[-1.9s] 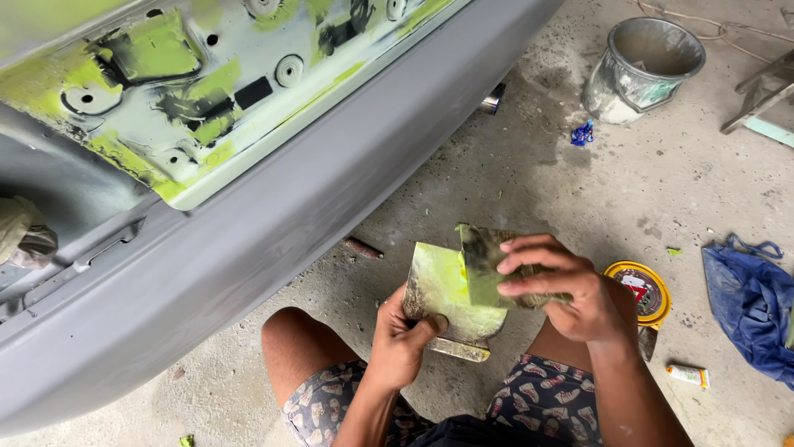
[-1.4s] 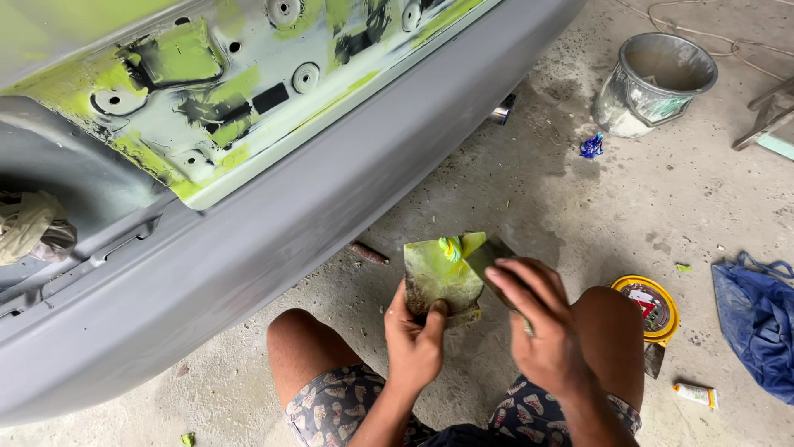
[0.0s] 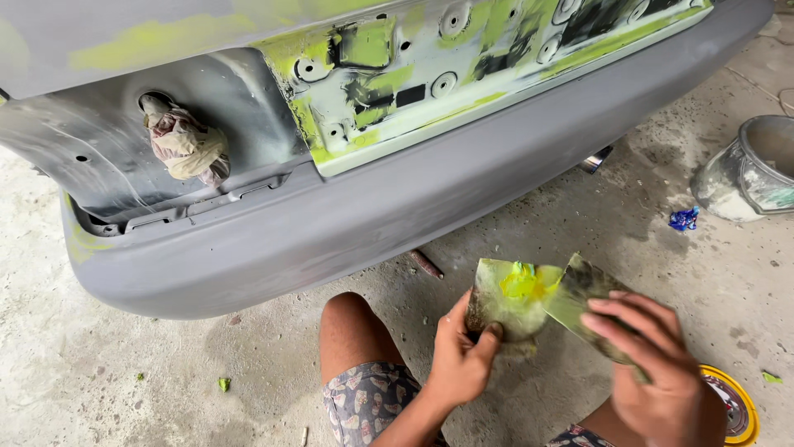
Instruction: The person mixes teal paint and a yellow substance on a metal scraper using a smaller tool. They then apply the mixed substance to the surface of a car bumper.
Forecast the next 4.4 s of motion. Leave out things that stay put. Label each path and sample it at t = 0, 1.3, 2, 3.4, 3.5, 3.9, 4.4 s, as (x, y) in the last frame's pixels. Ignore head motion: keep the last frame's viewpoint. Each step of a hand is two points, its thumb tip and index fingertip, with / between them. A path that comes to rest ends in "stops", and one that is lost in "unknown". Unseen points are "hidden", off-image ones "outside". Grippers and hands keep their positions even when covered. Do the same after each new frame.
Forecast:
wide metal scraper: (509, 304) (541, 306) (557, 326) (550, 291) (539, 285) (537, 300) (539, 303)
smaller scraper with crusted handle: (593, 310) (599, 320) (630, 314) (602, 307) (598, 313) (645, 314) (665, 293)
left hand: (497, 324)/(505, 301) (539, 338)/(549, 306) (548, 342)/(559, 318) (545, 318)/(542, 276) (538, 311)/(541, 279) (523, 319)/(534, 301) (530, 329)/(527, 298)
right hand: (623, 338)/(590, 317) (606, 317)/(600, 319) (682, 363)/(626, 326) (600, 336)/(595, 295) (606, 335)/(590, 304) (668, 343)/(641, 324) (671, 318)/(672, 308)

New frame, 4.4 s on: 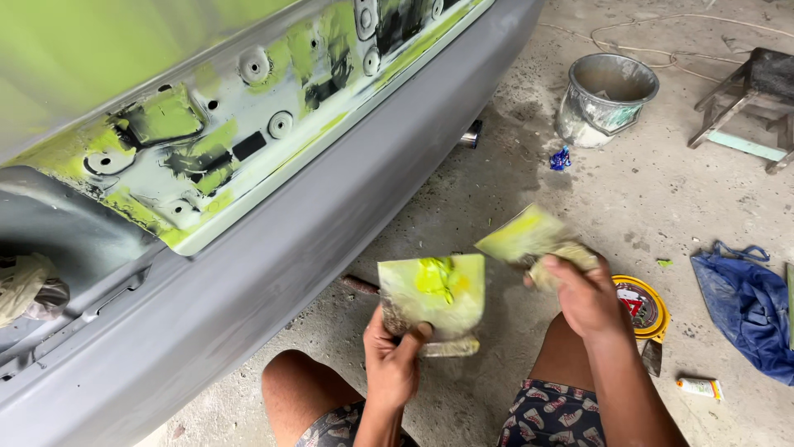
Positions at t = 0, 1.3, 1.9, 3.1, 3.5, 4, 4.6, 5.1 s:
wide metal scraper: (432, 299) (436, 295) (446, 295) (432, 301) (438, 304) (460, 311) (442, 361) (439, 323)
smaller scraper with crusted handle: (533, 245) (513, 272) (488, 285) (537, 250) (540, 266) (505, 291) (493, 278) (526, 265)
left hand: (431, 327)/(421, 298) (432, 318)/(430, 303) (452, 319)/(443, 282) (429, 326)/(415, 294) (432, 326)/(428, 305) (462, 339)/(455, 287) (454, 344)/(454, 368) (430, 341)/(424, 308)
right hand: (545, 264)/(543, 255) (529, 291)/(511, 272) (493, 301)/(479, 279) (545, 266)/(548, 258) (556, 265)/(552, 260) (506, 284)/(510, 292) (491, 272)/(493, 271) (549, 278)/(541, 274)

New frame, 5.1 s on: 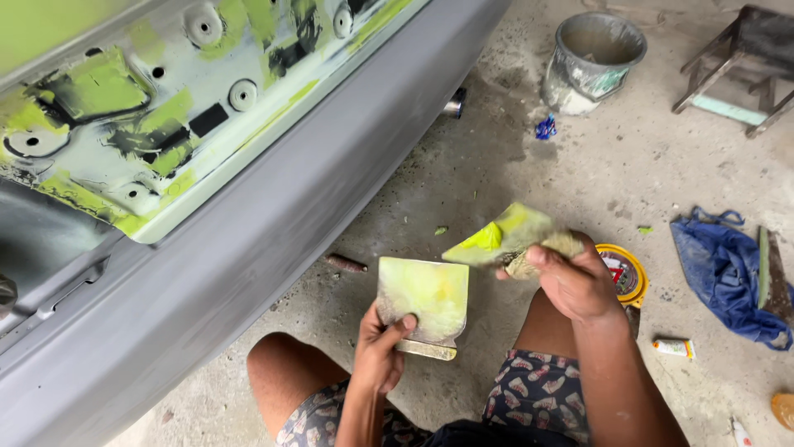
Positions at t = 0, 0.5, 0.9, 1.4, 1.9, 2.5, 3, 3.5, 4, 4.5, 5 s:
wide metal scraper: (423, 303) (448, 302) (441, 298) (414, 280) (463, 300) (432, 285) (448, 282) (455, 286) (458, 302) (424, 318) (417, 279)
smaller scraper with crusted handle: (511, 241) (502, 251) (514, 248) (533, 240) (543, 233) (523, 249) (550, 270) (549, 260) (548, 247) (473, 251) (526, 249)
left hand: (415, 321)/(408, 288) (440, 317)/(438, 295) (428, 311)/(423, 289) (403, 298)/(399, 282) (450, 312)/(456, 294) (419, 300)/(416, 287) (436, 296)/(431, 303) (441, 299)/(444, 290) (441, 314)/(442, 286) (440, 310)/(440, 321) (415, 299)/(402, 271)
right hand: (534, 254)/(526, 250) (544, 272)/(495, 262) (530, 250)/(515, 248) (543, 250)/(534, 227) (552, 228)/(549, 210) (548, 256)/(522, 247) (557, 254)/(530, 227) (554, 244)/(537, 217) (548, 247)/(540, 247) (483, 248)/(479, 224) (538, 253)/(547, 232)

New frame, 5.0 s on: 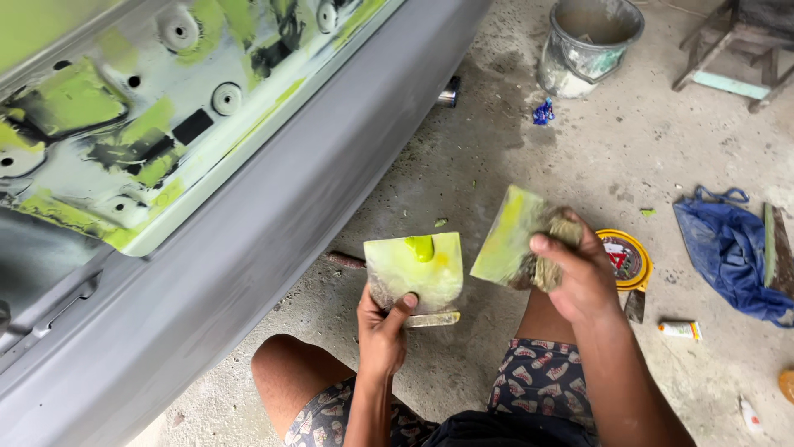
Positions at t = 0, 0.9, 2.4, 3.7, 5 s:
wide metal scraper: (414, 276) (446, 284) (417, 268) (414, 276) (411, 264)
smaller scraper with crusted handle: (524, 241) (505, 250) (458, 258) (510, 245) (461, 275)
left hand: (413, 297)/(400, 268) (440, 303)/(440, 283) (421, 288)/(418, 257) (413, 299)/(409, 285) (416, 289)/(409, 265)
right hand: (536, 244)/(544, 223) (520, 265)/(516, 251) (480, 281)/(444, 258) (524, 246)/(519, 234) (475, 285)/(448, 267)

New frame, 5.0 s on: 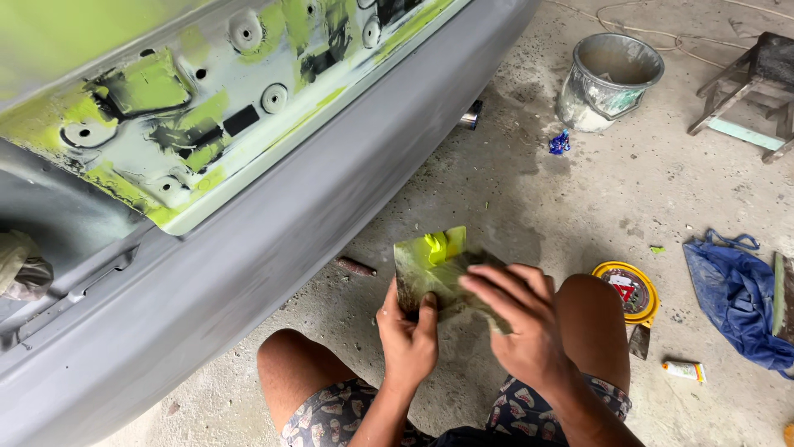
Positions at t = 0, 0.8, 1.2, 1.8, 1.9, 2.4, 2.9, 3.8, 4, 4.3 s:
wide metal scraper: (428, 271) (452, 300) (442, 281) (444, 290) (444, 298) (453, 306) (420, 325) (436, 308) (419, 290) (435, 284)
smaller scraper with crusted handle: (476, 284) (514, 247) (498, 265) (485, 271) (485, 267) (502, 249) (451, 249) (504, 259) (527, 251) (525, 271)
left hand: (431, 295)/(425, 271) (444, 325)/(437, 295) (456, 309)/(437, 264) (451, 321)/(446, 264) (449, 319)/(450, 267) (441, 325)/(440, 303) (431, 304)/(437, 325) (425, 322)/(425, 295) (409, 308)/(406, 286) (428, 299)/(426, 301)
right hand: (488, 296)/(464, 276) (534, 257)/(509, 247) (502, 258)/(525, 263) (486, 264)/(490, 267) (498, 266)/(498, 261) (539, 265)/(493, 253) (458, 246)/(456, 233) (531, 269)/(501, 265) (526, 253)/(518, 236) (531, 251)/(520, 240)

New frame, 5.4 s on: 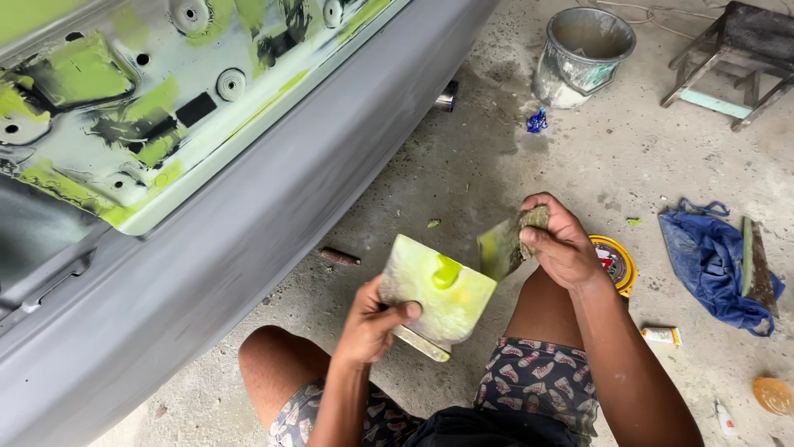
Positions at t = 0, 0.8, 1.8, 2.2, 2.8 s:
wide metal scraper: (434, 294) (418, 269) (431, 278) (392, 258) (377, 239)
smaller scraper with crusted handle: (509, 245) (472, 249) (493, 220) (455, 249) (466, 187)
left hand: (428, 306)/(426, 282) (434, 292)/(431, 272) (407, 310)/(408, 291) (391, 280)/(393, 271) (381, 265)/(368, 235)
right hand: (525, 237)/(522, 210) (474, 247)/(480, 236) (505, 233)/(495, 223) (459, 281)/(444, 246) (495, 201)/(468, 170)

